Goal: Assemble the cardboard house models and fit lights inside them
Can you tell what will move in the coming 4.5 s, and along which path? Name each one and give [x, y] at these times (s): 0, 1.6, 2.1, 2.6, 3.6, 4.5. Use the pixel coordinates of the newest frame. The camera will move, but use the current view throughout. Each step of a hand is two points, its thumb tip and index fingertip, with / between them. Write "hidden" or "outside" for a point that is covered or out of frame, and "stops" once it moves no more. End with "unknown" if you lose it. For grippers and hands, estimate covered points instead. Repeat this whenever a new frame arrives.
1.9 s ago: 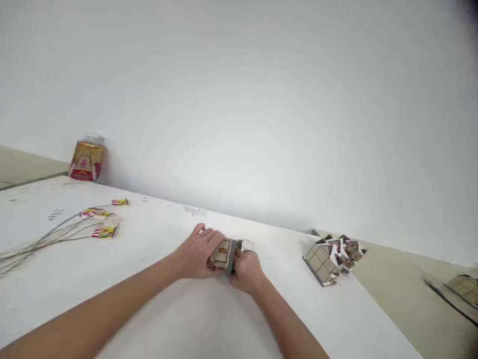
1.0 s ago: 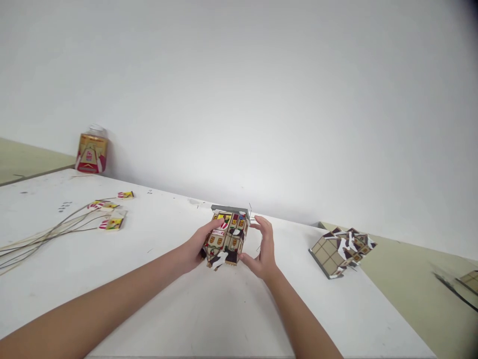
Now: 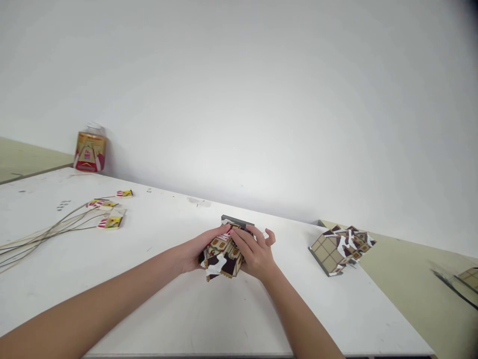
cardboard house model with snowy roof: [224, 250] [228, 264] [227, 251] [225, 238] [230, 248] [228, 243]
left hand: [229, 226]/[233, 242] [236, 228]/[239, 243] [234, 228]/[236, 242] [231, 227]/[222, 225] [241, 246]/[232, 231] [236, 232]/[231, 228]
right hand: [235, 251]/[230, 234] [238, 273]/[240, 247] [232, 270]/[238, 241] [240, 235]/[247, 222] [231, 241]/[233, 233] [229, 230]/[227, 230]

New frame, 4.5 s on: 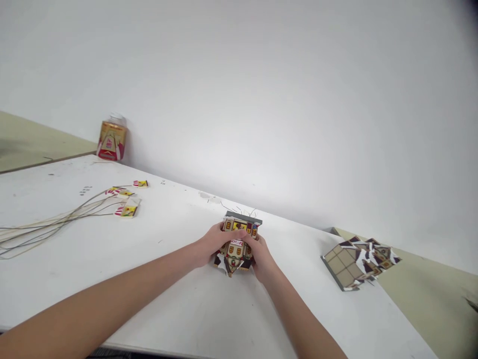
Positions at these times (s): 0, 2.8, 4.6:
cardboard house model with snowy roof: [238, 243] outside hidden
striped awning light piece with wires: [126, 211] [127, 210] [176, 179]
left hand: [247, 234]/[241, 228] [120, 207]/[119, 210] [174, 174]/[180, 171]
right hand: [240, 230]/[237, 229] [272, 228]/[261, 224] [316, 227]/[329, 214]

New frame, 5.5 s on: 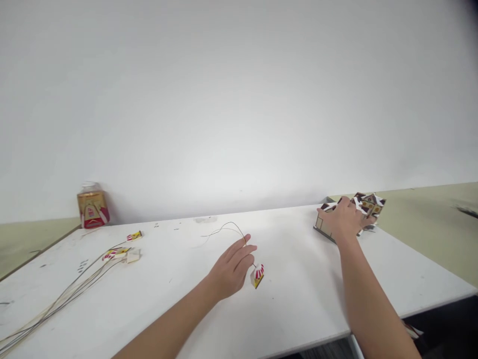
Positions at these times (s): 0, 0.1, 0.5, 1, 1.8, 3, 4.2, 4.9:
cardboard house model with snowy roof: [330, 220] [322, 221] [297, 224] [276, 229] [276, 229] [276, 229] [248, 242] [237, 236]
cardboard house model with snowy roof: [356, 214] [348, 216] [325, 215] [301, 220] [322, 216] [318, 217] stops
striped awning light piece with wires: [257, 275] [257, 277] [256, 276] [256, 274] [257, 274] [258, 284] hidden [240, 278]
left hand: [245, 262]/[254, 264] [245, 262]/[255, 266] [245, 262]/[253, 265] [246, 261]/[254, 263] [245, 261]/[253, 265] [253, 269]/[256, 272] [248, 259]/[248, 237] [245, 249]/[221, 226]
right hand: [321, 209]/[341, 201] [313, 208]/[331, 197] [288, 211]/[303, 197] [288, 211]/[291, 200] [316, 206]/[336, 196] [270, 216]/[267, 225] [263, 229]/[262, 235] [261, 225]/[256, 234]

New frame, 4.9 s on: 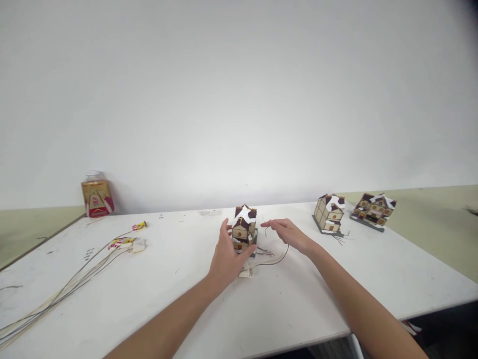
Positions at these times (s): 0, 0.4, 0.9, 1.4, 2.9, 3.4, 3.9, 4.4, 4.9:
cardboard house model with snowy roof: [243, 229] [246, 229] [245, 228] [245, 228] [243, 228] [242, 226] [238, 224] [229, 217] [238, 219]
striped awning light piece with wires: [246, 271] [248, 270] [256, 271] [256, 272] [256, 272] [257, 271] [261, 266] [255, 234] [251, 211]
left hand: [252, 243]/[227, 219] [248, 238]/[229, 219] [243, 232]/[230, 224] [245, 234]/[230, 223] [243, 232]/[229, 224] [241, 231]/[227, 224] [238, 228]/[223, 223] [227, 221]/[212, 220] [230, 222]/[222, 221]
right hand: [268, 220]/[262, 228] [268, 220]/[269, 226] [267, 229]/[264, 230] [269, 229]/[265, 230] [265, 236]/[261, 233] [264, 237]/[270, 240] [281, 216]/[288, 222] [273, 217]/[282, 226] [269, 223]/[266, 220]

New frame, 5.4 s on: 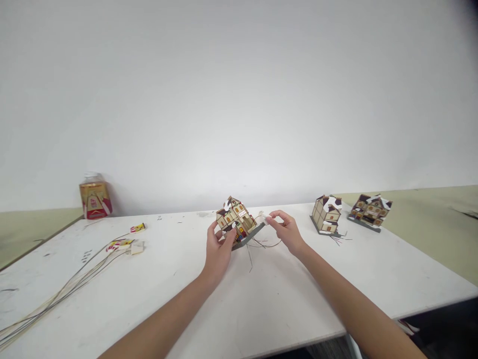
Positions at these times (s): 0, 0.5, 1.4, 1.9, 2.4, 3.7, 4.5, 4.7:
cardboard house model with snowy roof: [238, 221] [241, 227] [243, 227] [243, 228] [243, 236] [248, 238] [253, 251] [255, 256]
striped awning light piece with wires: [260, 219] [254, 230] [255, 232] [254, 233] [251, 242] [255, 247] hidden hidden
left hand: [234, 226]/[221, 220] [243, 233]/[227, 223] [242, 232]/[229, 222] [244, 234]/[230, 222] [252, 243]/[232, 222] [256, 252]/[239, 221] [253, 267]/[249, 233] [251, 271]/[249, 253]
right hand: [267, 217]/[269, 221] [257, 237]/[252, 236] [260, 230]/[260, 231] [261, 232]/[260, 231] [255, 243]/[258, 230] [255, 252]/[250, 231] [256, 260]/[254, 234] [259, 252]/[256, 241]

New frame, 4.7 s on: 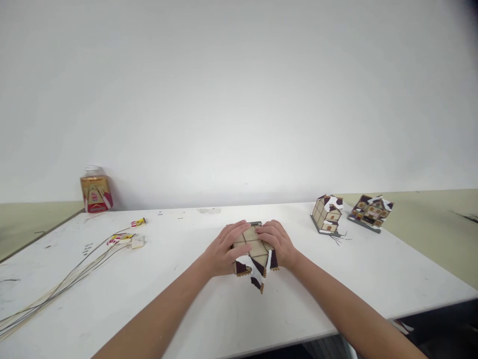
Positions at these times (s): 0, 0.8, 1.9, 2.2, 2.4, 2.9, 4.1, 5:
cardboard house model with snowy roof: [255, 253] [252, 251] [254, 253] [255, 252] [255, 252] [254, 253] [231, 227] [249, 221]
striped awning light piece with wires: hidden hidden hidden hidden hidden hidden [241, 233] [263, 213]
left hand: [250, 268]/[249, 250] [253, 264]/[253, 239] [252, 267]/[254, 248] [253, 261]/[254, 241] [253, 263]/[253, 242] [250, 265]/[249, 245] [238, 221]/[229, 217] [240, 228]/[239, 219]
right hand: [259, 249]/[257, 239] [259, 248]/[254, 240] [257, 249]/[256, 239] [255, 257]/[257, 239] [255, 262]/[257, 239] [254, 265]/[256, 240] [240, 253]/[245, 226] [259, 246]/[263, 211]

